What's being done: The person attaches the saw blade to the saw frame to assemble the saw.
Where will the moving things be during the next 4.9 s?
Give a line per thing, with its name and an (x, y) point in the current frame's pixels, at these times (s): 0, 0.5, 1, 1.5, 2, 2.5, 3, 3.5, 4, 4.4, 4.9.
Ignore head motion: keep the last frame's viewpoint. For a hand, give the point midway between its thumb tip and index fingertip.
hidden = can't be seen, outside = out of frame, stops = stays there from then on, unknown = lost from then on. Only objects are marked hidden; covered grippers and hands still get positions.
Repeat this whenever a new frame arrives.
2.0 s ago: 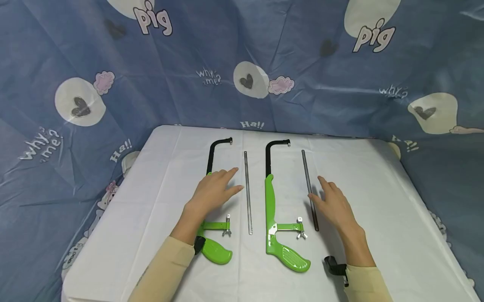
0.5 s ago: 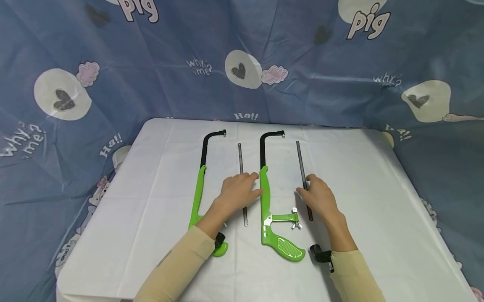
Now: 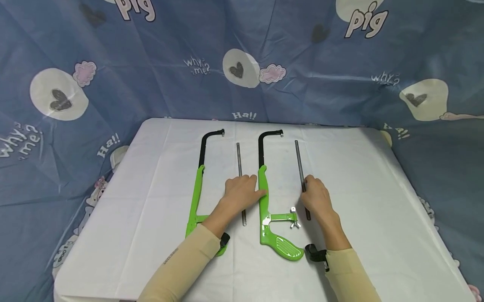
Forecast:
metal saw blade: (302, 179) (303, 178) (302, 178) (299, 178) (300, 180) (297, 177) (294, 170) (291, 169) stops
left hand: (255, 188) (259, 196) stops
right hand: (302, 188) (302, 188) (302, 189) (301, 188) (299, 187) (296, 181) (292, 175) (288, 172) stops

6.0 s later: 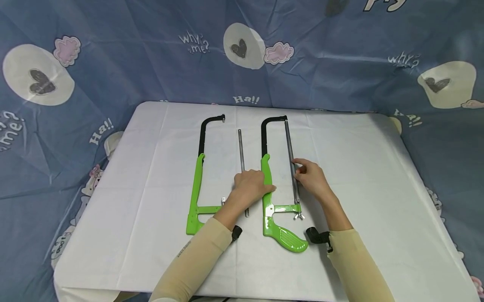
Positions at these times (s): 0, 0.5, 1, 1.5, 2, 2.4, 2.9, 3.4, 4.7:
left hand: (263, 189) (263, 189) (263, 189) (263, 189) (263, 190) (262, 190) (263, 189) (263, 189) (263, 200)
right hand: (289, 167) (289, 169) (290, 175) (289, 183) (291, 188) (292, 189) (294, 194) (296, 200) (298, 217)

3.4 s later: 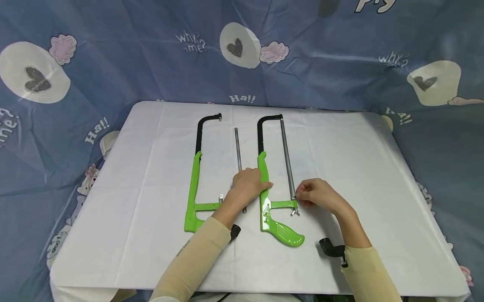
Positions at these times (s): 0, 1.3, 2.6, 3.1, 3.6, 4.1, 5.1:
left hand: (260, 186) (260, 196) stops
right hand: (292, 196) (294, 213) (295, 213) (295, 214) stops

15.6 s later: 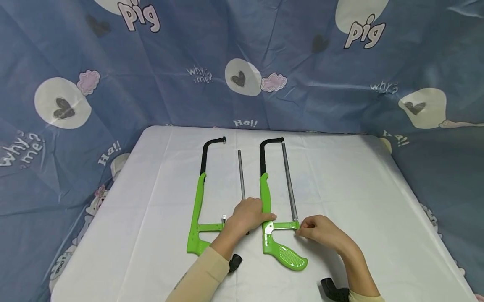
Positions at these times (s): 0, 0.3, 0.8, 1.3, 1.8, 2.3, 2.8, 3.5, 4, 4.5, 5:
left hand: (263, 218) (263, 217) (263, 217) (263, 217) (263, 218) (263, 218) (263, 218) (263, 217) (262, 216) (259, 213) (257, 211)

